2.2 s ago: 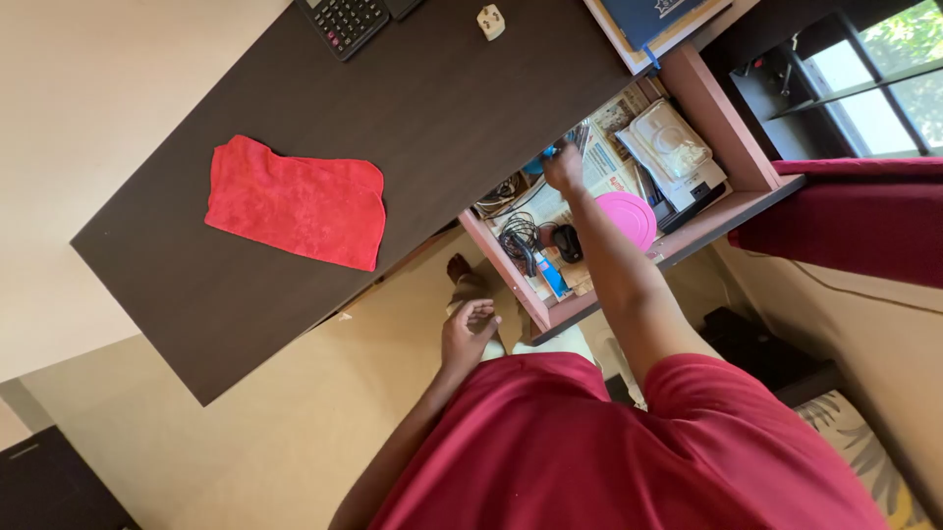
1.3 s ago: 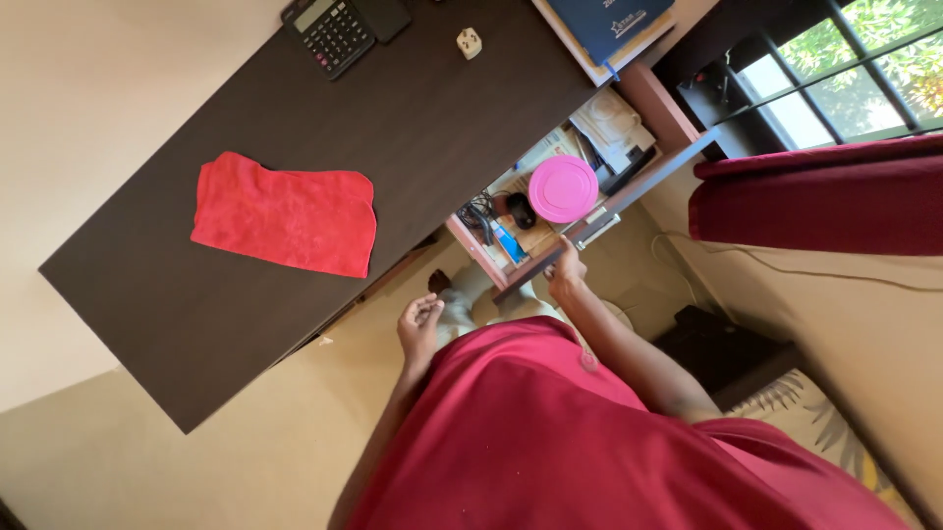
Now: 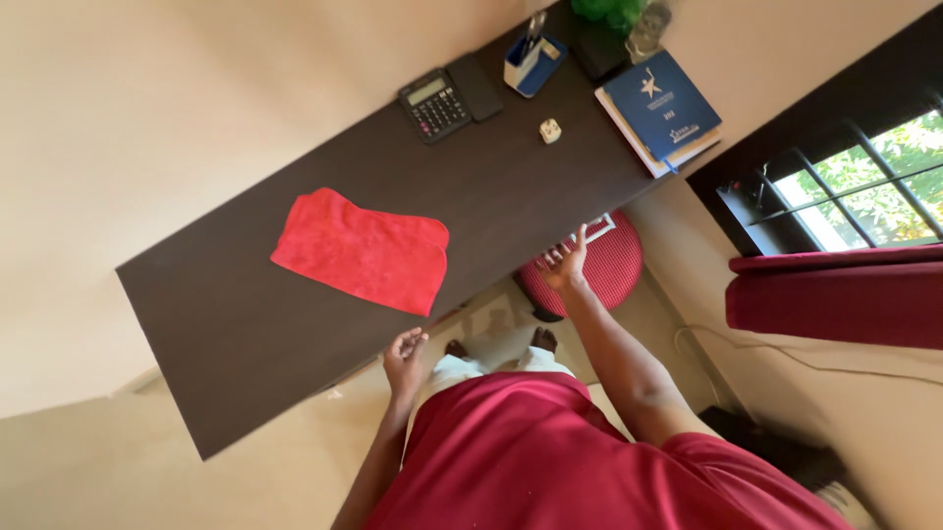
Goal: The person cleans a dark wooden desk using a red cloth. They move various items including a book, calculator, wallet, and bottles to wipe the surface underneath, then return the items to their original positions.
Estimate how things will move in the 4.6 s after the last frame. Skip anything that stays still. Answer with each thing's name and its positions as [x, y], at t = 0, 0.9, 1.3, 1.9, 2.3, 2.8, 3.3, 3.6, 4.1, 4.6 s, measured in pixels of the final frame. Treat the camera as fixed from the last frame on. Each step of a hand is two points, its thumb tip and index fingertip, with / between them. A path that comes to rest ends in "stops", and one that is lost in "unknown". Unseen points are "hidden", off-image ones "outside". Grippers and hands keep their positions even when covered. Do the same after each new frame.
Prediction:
red cloth: [362, 252] [362, 252] [362, 252] [362, 252] [362, 252] [362, 252] [342, 200] [341, 211] [340, 218] [237, 225]
small white plug adapter: [550, 131] [558, 75] outside [521, 12] [524, 6] [549, 4] stops
blue pen holder: [533, 63] [533, 63] [533, 63] outside outside outside stops
flat black power bank: [476, 88] [476, 88] [476, 88] [476, 88] [476, 88] [476, 88] [451, 22] [472, 52] stops
left hand: [422, 336]/[418, 331] [372, 277]/[373, 277] [352, 269]/[356, 280] [345, 265]/[352, 277] [341, 267]/[349, 280] [342, 272]/[348, 284] [370, 219]/[310, 211] [317, 225]/[278, 234] [268, 207]/[252, 201] [259, 199]/[189, 202]
right hand: [588, 223]/[554, 237] [560, 105]/[563, 84] [532, 22]/[549, 9] [508, 31]/outside [511, 14]/outside [479, 28]/outside [455, 60]/[480, 24] [443, 155]/[462, 126] [409, 236]/[415, 221] [636, 154]/[652, 149]

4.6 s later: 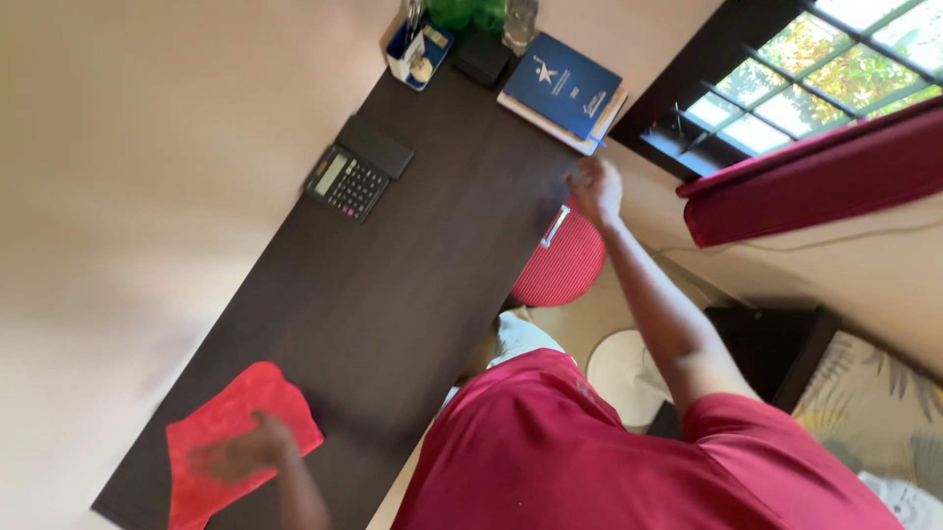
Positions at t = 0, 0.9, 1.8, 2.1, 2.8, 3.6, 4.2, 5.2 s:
red cloth: [239, 439] [254, 459] stops
stack of books with blue cover: [563, 91] [594, 118] [428, 226] [414, 234] [405, 252] [552, 234] [569, 205] [505, 191]
flat black power bank: [376, 147] [376, 147] [376, 147] [376, 147] [376, 147] [376, 147] [449, 246] [427, 305]
left hand: [247, 406]/[182, 454] [571, 126]/[536, 131] [394, 245]/[369, 226] [399, 262]/[367, 254] [407, 278]/[382, 272] [447, 184]/[414, 177] [475, 260]/[459, 247] [381, 283]/[362, 257]
right hand: [569, 178]/[582, 166] [625, 130]/[631, 134] [505, 228]/[494, 198] [440, 244]/[437, 205] [430, 266]/[424, 216] [577, 227]/[572, 218] [596, 201]/[585, 196] [521, 181]/[516, 178]

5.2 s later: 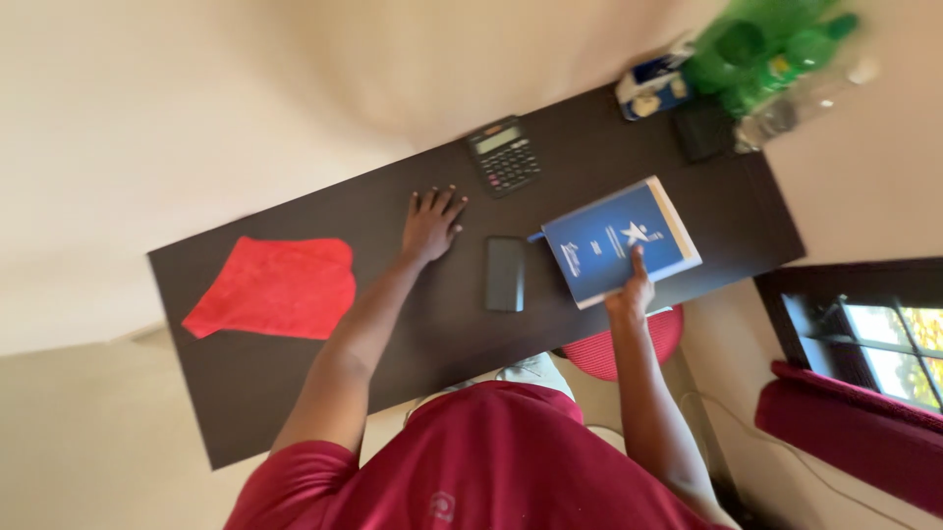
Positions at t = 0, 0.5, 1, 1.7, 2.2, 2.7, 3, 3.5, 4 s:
red cloth: [280, 287] [280, 287] [291, 351] [300, 368] [294, 351] [350, 352] [384, 322] [406, 283] [407, 288]
stack of books with blue cover: [619, 243] [518, 262] [252, 289] [178, 291] [192, 289] stops
clear plastic bottle: [793, 110] [793, 110] [793, 110] [793, 110] [793, 110] [793, 110] [793, 110] [793, 110] [798, 142]
left hand: [459, 229]/[464, 196] [419, 280]/[409, 265] [316, 319]/[291, 297] [349, 354]/[330, 332] [338, 361]/[315, 337] [343, 375]/[316, 347] [372, 321]/[348, 300] [397, 287]/[366, 259] [408, 291]/[368, 268]
right hand: [640, 247]/[634, 240] [544, 266]/[528, 257] [262, 276]/[268, 268] [165, 274]/[196, 265] [197, 285]/[225, 260] [527, 338]/[544, 326] [636, 290]/[658, 284] [806, 146]/[930, 135] [774, 139]/[840, 116]

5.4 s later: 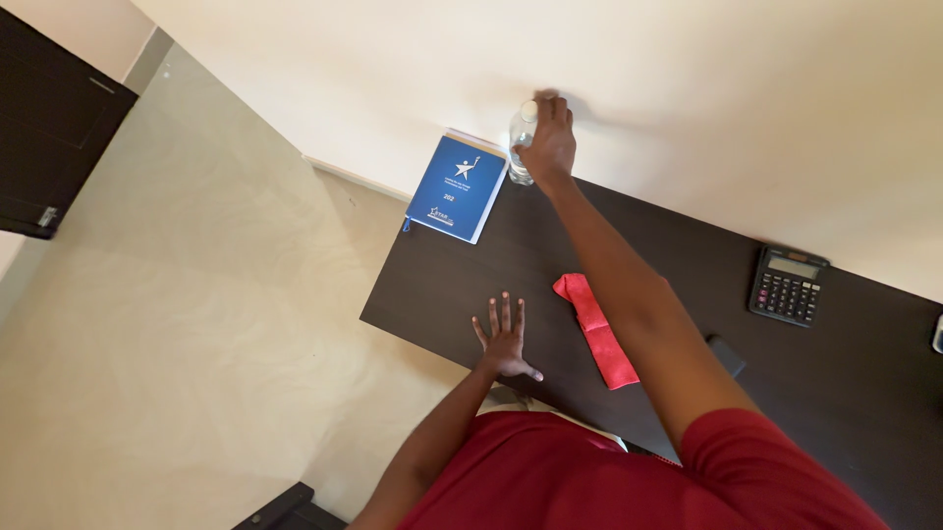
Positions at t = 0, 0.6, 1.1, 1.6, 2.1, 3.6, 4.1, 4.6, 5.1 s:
red cloth: [598, 330] [598, 330] [598, 330] [598, 330] [598, 330] [649, 392] [739, 465] [834, 501] [852, 509]
small green soda bottle: outside outside outside outside [584, 170] [589, 194] stops
left hand: [540, 382]/[517, 300] [532, 369]/[509, 291] [537, 351]/[528, 265] [522, 363]/[506, 280] [521, 379]/[496, 298] [665, 340]/[668, 312] outside outside outside
right hand: [514, 151]/[536, 99] [694, 345]/[734, 339] outside outside [587, 182]/[608, 140] [623, 403]/[627, 383] [725, 509]/[751, 472] [794, 514]/[859, 510] [803, 523]/[868, 513]

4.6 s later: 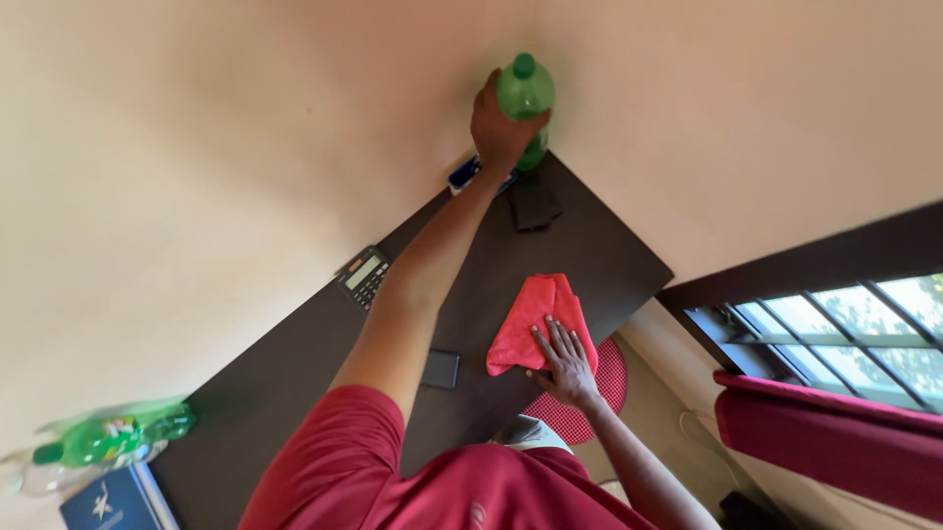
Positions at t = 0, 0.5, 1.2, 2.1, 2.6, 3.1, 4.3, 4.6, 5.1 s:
red cloth: [542, 325] [551, 316] [538, 332] [537, 328] [578, 309] [590, 301] stops
small white plug adapter: [448, 222] [448, 222] [448, 222] [448, 222] [448, 222] [448, 222] [409, 328] [353, 495] [365, 523]
blue pen holder: [469, 175] [469, 175] [469, 175] [469, 175] [469, 175] [469, 175] [407, 314] [339, 491] outside
flat black power bank: [439, 370] [439, 370] [439, 370] [439, 370] [394, 403] [388, 429] [408, 469] stops
large green soda bottle: [526, 109] [293, 304] [137, 452] outside stops
left hand: [550, 111]/[500, 65] [325, 283]/[247, 269] [196, 390]/[119, 421] [329, 409]/[272, 423] [412, 385]/[371, 413] [420, 407]/[360, 421] [400, 326]/[379, 321] [351, 501]/[331, 513] [351, 514]/outside
right hand: [528, 374]/[536, 326] [541, 367]/[543, 319] [508, 371]/[519, 327] [519, 368]/[526, 328] [562, 348]/[567, 298] [576, 342]/[578, 293] [590, 350]/[573, 295] stops

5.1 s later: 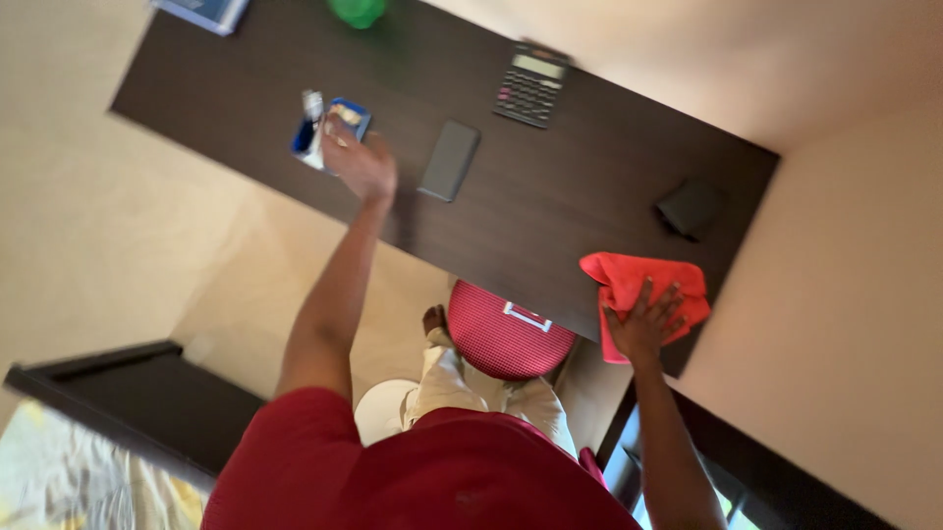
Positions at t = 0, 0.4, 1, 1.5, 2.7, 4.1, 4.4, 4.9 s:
red cloth: [647, 297] [661, 307] [736, 278] [692, 221] [673, 239] [703, 195] [692, 210] [695, 199]
small white plug adapter: [359, 169] [332, 198] stops
black wallet: [688, 208] [724, 213] [638, 211] [494, 326] [473, 331] [522, 311] [526, 319] [529, 319]
left hand: [377, 132]/[340, 111] [711, 241]/[705, 168] [635, 231]/[600, 176] [510, 346]/[461, 305] [489, 358]/[446, 310] [535, 345]/[490, 284] [539, 353]/[494, 290] [541, 354]/[495, 287]
right hand: [604, 306]/[654, 278] [621, 317]/[664, 297] [747, 293]/[787, 281] [667, 252]/[676, 248] [648, 202]/[689, 183] [672, 152]/[712, 128] [673, 163]/[723, 155] [659, 152]/[720, 142]

